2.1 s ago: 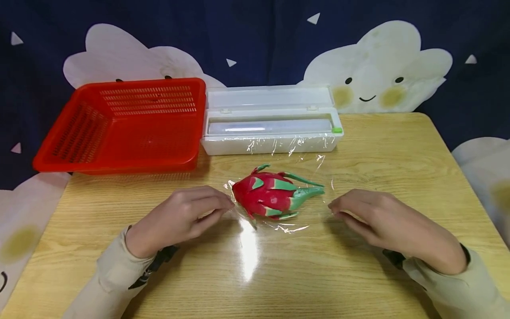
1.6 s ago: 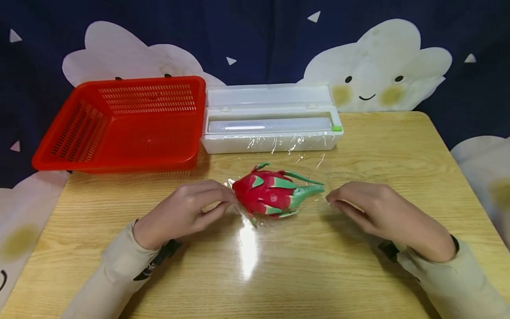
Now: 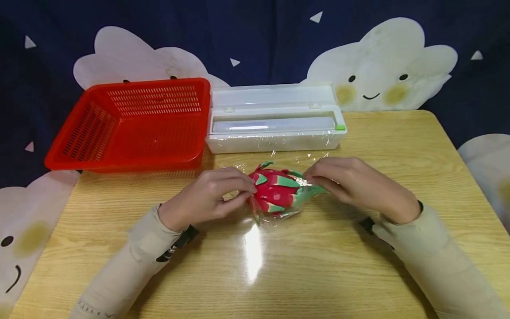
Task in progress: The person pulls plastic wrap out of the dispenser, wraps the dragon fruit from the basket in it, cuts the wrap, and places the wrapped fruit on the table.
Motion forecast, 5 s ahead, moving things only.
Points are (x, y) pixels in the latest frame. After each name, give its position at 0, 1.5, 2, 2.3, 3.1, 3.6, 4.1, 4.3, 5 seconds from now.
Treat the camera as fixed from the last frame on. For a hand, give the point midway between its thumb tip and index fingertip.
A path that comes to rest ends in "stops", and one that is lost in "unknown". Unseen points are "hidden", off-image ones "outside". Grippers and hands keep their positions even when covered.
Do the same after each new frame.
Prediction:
left hand: (255, 196) (266, 180) (267, 180) (267, 180) (270, 177) (268, 179) stops
right hand: (312, 185) (297, 174) (292, 174) (290, 175) (289, 172) (290, 177) (290, 179) (292, 178) (296, 175)

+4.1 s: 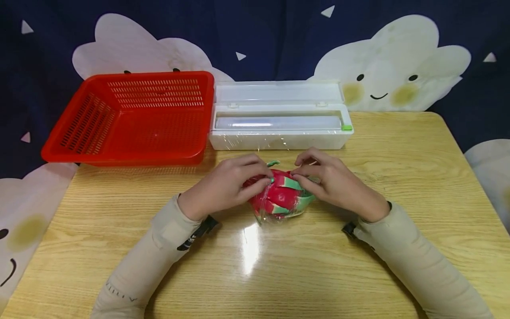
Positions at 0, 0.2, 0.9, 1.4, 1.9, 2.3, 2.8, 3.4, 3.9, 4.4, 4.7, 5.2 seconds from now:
left hand: (273, 182) (274, 185) (272, 182) (273, 178) (269, 184) (268, 199) (265, 196) (263, 190) (264, 189) (264, 184) stops
right hand: (295, 179) (297, 178) (301, 175) (300, 178) (293, 185) (295, 193) (294, 195) (293, 194) (294, 192) (295, 189) (296, 187) (297, 184)

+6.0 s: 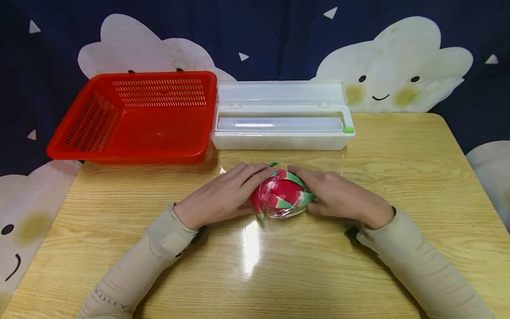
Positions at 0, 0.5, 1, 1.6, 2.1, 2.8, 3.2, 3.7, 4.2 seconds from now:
right hand: (300, 186) (300, 187) (300, 187) (300, 190) (299, 193) (302, 192) (303, 190) (303, 197) (304, 200)

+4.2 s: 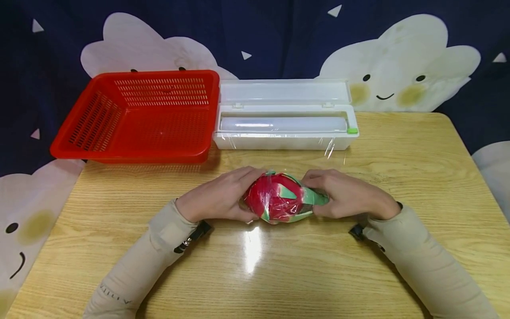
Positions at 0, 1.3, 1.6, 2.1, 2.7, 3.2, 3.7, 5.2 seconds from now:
left hand: (267, 195) (266, 200) (267, 202) (266, 206) (262, 200) (273, 206) (279, 209) (273, 203)
right hand: (306, 201) (310, 206) (312, 207) (313, 210) (313, 210) (312, 209) (313, 209) (307, 194)

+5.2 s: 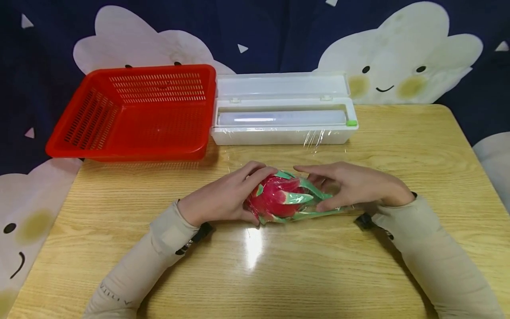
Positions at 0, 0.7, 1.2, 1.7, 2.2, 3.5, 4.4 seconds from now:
left hand: (272, 199) (271, 196) (268, 191) (268, 189) (269, 188) (262, 195) (260, 193)
right hand: (306, 189) (314, 200) (313, 192) (314, 189) (316, 189) stops

